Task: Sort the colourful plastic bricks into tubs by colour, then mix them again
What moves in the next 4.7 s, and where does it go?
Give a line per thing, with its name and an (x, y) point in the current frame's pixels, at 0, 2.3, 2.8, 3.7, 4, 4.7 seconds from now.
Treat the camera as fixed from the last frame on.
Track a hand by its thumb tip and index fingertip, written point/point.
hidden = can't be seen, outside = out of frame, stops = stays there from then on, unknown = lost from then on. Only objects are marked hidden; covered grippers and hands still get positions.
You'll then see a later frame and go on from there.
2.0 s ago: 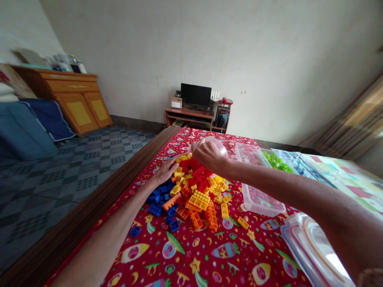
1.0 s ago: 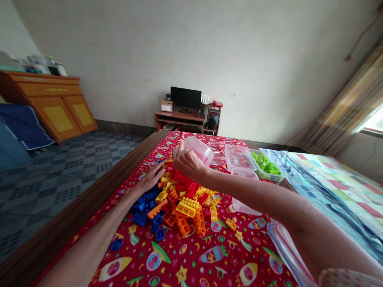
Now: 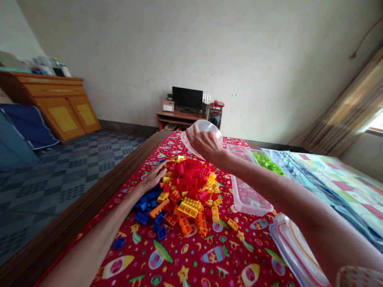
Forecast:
round clear plastic tub: (203, 137) (284, 186) stops
long clear rectangular tub: (267, 164) (267, 164) (248, 161) (210, 154) (206, 153) (204, 153)

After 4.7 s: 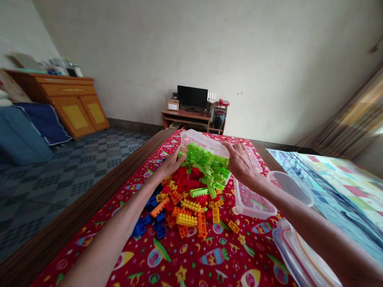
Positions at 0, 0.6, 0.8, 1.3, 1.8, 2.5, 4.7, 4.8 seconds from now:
long clear rectangular tub: (206, 153) (204, 154) (204, 150) (207, 153) (205, 149) (217, 141) (269, 155) (273, 157)
left hand: (186, 155)/(181, 145) (204, 160)/(209, 158) (226, 179)/(229, 173) (211, 185)/(211, 183) (197, 182)/(199, 181) (184, 165)/(190, 162) (182, 169)/(188, 165) (182, 170)/(187, 164)
right hand: (233, 157)/(221, 144) (232, 162)/(221, 147) (232, 164)/(220, 148) (233, 165)/(217, 151) (231, 162)/(215, 146) (246, 155)/(234, 134) (263, 165)/(262, 166) (260, 163)/(261, 164)

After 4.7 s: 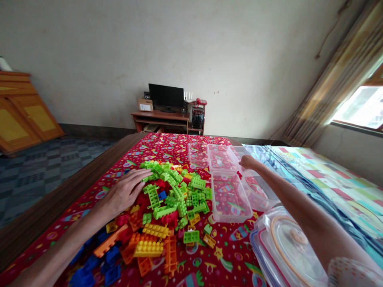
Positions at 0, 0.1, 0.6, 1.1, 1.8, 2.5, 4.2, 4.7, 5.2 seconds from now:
wide clear rectangular tub: (230, 196) (230, 196) (230, 196) (230, 196) (235, 202) stops
right hand: (240, 164)/(239, 165) (237, 162)/(238, 162) (238, 166)/(236, 162) (231, 173)/(231, 172) (253, 198)/(242, 190) (233, 169)/(230, 167) (244, 167)/(244, 165) (239, 165)/(238, 163) (234, 166)/(233, 161)

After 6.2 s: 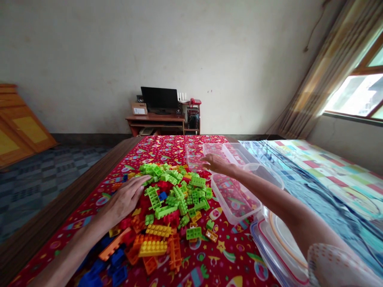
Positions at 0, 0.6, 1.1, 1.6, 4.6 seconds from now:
pile of colourful plastic bricks: (155, 215) (155, 215) (155, 215) (155, 215) (148, 226)
left hand: (144, 188)/(151, 179) (144, 188)/(150, 179) (144, 188)/(151, 179) (144, 188)/(151, 179) (130, 233)/(136, 195)
right hand: (204, 164)/(203, 162) (250, 183)/(256, 188) (244, 170)/(248, 176) (226, 175)/(223, 174) unknown

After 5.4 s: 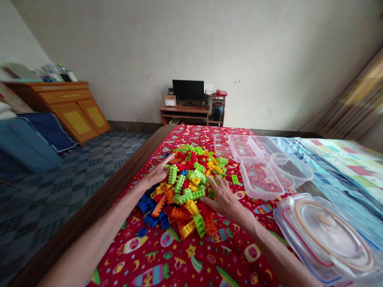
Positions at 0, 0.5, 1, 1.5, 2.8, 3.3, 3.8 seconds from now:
left hand: (174, 167)/(176, 154) (174, 155)/(176, 148) unknown
right hand: (202, 200)/(206, 177) (214, 164)/(213, 155) (199, 166)/(203, 162) (198, 144)/(199, 142) (186, 149)/(190, 149) (188, 139)/(192, 141) unknown

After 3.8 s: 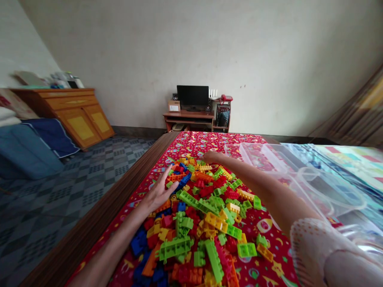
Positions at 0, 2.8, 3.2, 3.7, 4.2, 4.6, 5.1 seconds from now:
pile of colourful plastic bricks: (196, 217) (200, 230) (196, 233) (198, 243) (199, 233) (199, 217) (209, 216)
left hand: (179, 182)/(172, 164) (154, 218)/(153, 192) (185, 245)/(174, 198) (201, 202)/(191, 172) outside/(147, 249) (177, 286)/(167, 245) (213, 207)/(204, 172)

